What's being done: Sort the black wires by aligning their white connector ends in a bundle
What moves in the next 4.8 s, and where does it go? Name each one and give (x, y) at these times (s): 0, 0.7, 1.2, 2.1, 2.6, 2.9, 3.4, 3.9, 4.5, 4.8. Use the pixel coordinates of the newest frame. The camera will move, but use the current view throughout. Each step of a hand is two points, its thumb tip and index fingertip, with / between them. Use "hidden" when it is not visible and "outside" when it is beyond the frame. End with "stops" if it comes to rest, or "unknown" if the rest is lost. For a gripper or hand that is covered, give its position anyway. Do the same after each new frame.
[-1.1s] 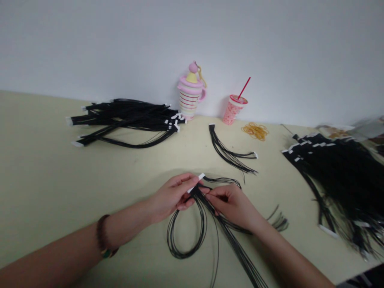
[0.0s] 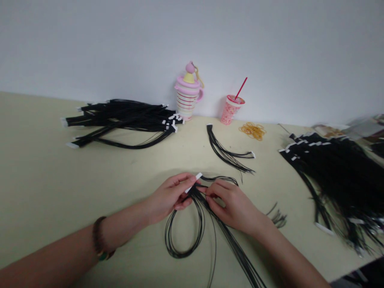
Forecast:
right hand: (208, 197)/(204, 198) (204, 195)/(203, 200) (205, 195)/(203, 201) (205, 194)/(205, 200) (209, 194)/(208, 201) (205, 196)/(199, 197) (203, 195)/(199, 198) (223, 192)/(218, 189) (281, 153)/(278, 149) (250, 162)/(248, 162)

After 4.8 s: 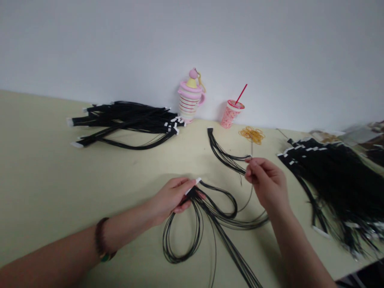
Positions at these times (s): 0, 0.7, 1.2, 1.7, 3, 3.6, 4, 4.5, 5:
right hand: (249, 164)/(247, 164) (216, 200)/(218, 208) (215, 200)/(217, 208) (215, 200)/(217, 208) (224, 179)/(218, 180) (202, 196)/(197, 198) (203, 193)/(197, 197) (203, 197)/(199, 204) (205, 197)/(199, 196)

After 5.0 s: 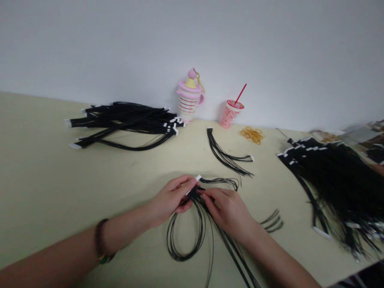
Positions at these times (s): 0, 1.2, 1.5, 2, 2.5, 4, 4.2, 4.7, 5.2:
black wire harness with white connectors: (201, 204) (193, 204) (193, 204) (193, 204) (193, 205) (196, 213) (197, 212) (196, 207) (193, 200)
left hand: (198, 181)/(198, 189) (196, 180)/(196, 194) (196, 179)/(197, 194) (195, 179)/(196, 194) (195, 179)/(197, 194) (201, 189)/(199, 202) (202, 190)/(201, 202) (197, 182)/(196, 193) (194, 176)/(195, 185)
right hand: (204, 198)/(198, 198) (235, 178)/(236, 187) (211, 204)/(215, 215) (210, 203)/(215, 214) (210, 204)/(214, 213) (206, 201)/(206, 210) (205, 200)/(204, 209) (234, 169)/(231, 177) (203, 204)/(202, 212)

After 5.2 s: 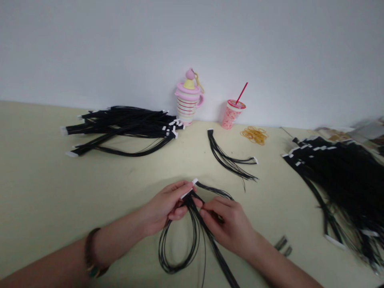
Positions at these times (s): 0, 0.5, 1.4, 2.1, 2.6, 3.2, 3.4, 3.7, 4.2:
black wire harness with white connectors: (194, 210) (198, 211) (200, 213) (200, 214) (200, 214) (201, 215) stops
left hand: (195, 183)/(196, 193) (195, 185)/(198, 193) (196, 187)/(199, 196) (199, 189)/(200, 197) (199, 190)/(200, 196) (199, 191)/(199, 199) (198, 188)/(200, 195) (198, 190)/(200, 196) (199, 192)/(200, 198)
right hand: (205, 215)/(204, 223) (203, 207)/(204, 218) (207, 209)/(202, 212) (204, 210)/(204, 220) (207, 211)/(209, 220) (204, 214)/(208, 225) (203, 218)/(201, 229) (206, 212)/(198, 208) (205, 209)/(205, 220)

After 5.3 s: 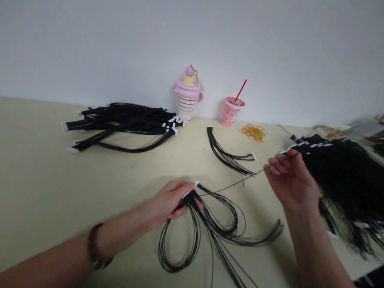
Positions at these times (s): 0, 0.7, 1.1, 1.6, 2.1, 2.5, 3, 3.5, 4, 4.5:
left hand: (196, 184)/(197, 197) (195, 180)/(196, 198) (195, 181)/(196, 199) (199, 186)/(199, 200) (200, 188)/(199, 201) (198, 183)/(196, 195) (196, 182)/(195, 193) (194, 181)/(200, 187) (196, 183)/(202, 190) (196, 182)/(201, 191)
right hand: (295, 158)/(292, 157) (218, 207)/(219, 213) (217, 208)/(217, 214) (209, 206)/(207, 212) (211, 197)/(210, 197) (214, 198)/(216, 193) (212, 189)/(219, 201) (209, 205)/(205, 204) (204, 202)/(202, 209) (217, 208)/(211, 204)

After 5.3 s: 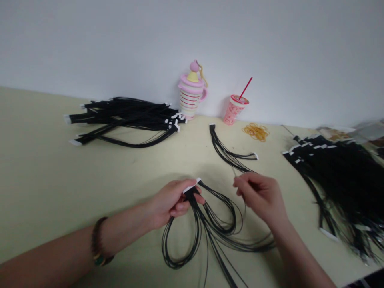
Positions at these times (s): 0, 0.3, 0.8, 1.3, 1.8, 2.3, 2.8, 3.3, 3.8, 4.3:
left hand: (197, 181)/(199, 192) (195, 178)/(198, 190) (195, 178)/(198, 190) (195, 179)/(198, 191) (199, 182)/(202, 196) (201, 186)/(204, 202) (203, 184)/(207, 199) (200, 182)/(204, 195) (194, 174)/(197, 187) (194, 173)/(196, 185)
right hand: (239, 180)/(238, 187) (219, 202)/(227, 216) (217, 205)/(225, 218) (216, 205)/(223, 219) (210, 201)/(208, 207) (211, 200)/(216, 215) (217, 195)/(218, 208) (213, 198)/(216, 208) (284, 160)/(283, 160) (306, 154)/(309, 153)

